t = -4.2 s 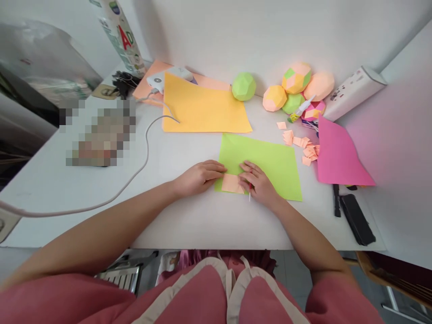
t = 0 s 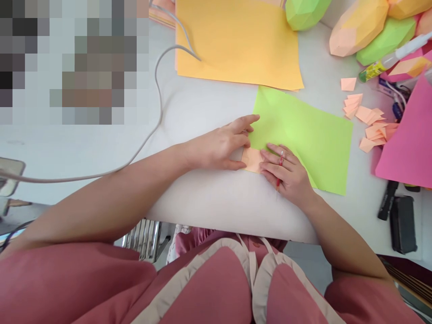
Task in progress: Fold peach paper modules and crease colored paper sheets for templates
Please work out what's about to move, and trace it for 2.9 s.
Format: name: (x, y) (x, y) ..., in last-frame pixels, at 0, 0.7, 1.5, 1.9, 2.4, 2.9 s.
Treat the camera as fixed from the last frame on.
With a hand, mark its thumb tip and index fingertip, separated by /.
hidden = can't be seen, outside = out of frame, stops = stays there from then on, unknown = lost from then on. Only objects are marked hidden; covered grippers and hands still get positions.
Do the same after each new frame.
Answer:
small peach paper rectangle: (252, 160) (253, 159) (252, 160) (254, 160) (255, 162) (266, 163)
left hand: (245, 169)/(247, 154) (248, 166)/(254, 146) (246, 162)/(243, 150) (250, 162)/(245, 152) (250, 161)/(246, 160) (255, 169)/(260, 174)

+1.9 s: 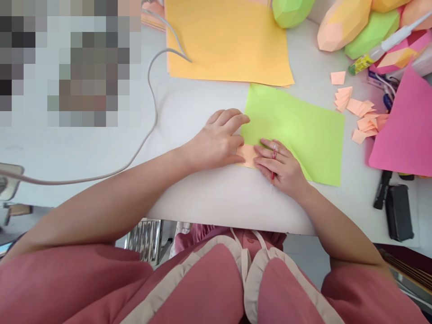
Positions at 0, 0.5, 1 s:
small peach paper rectangle: (248, 156) (250, 157) (260, 158)
left hand: (244, 157)/(240, 148) (245, 156)/(241, 156) (250, 164)/(255, 169)

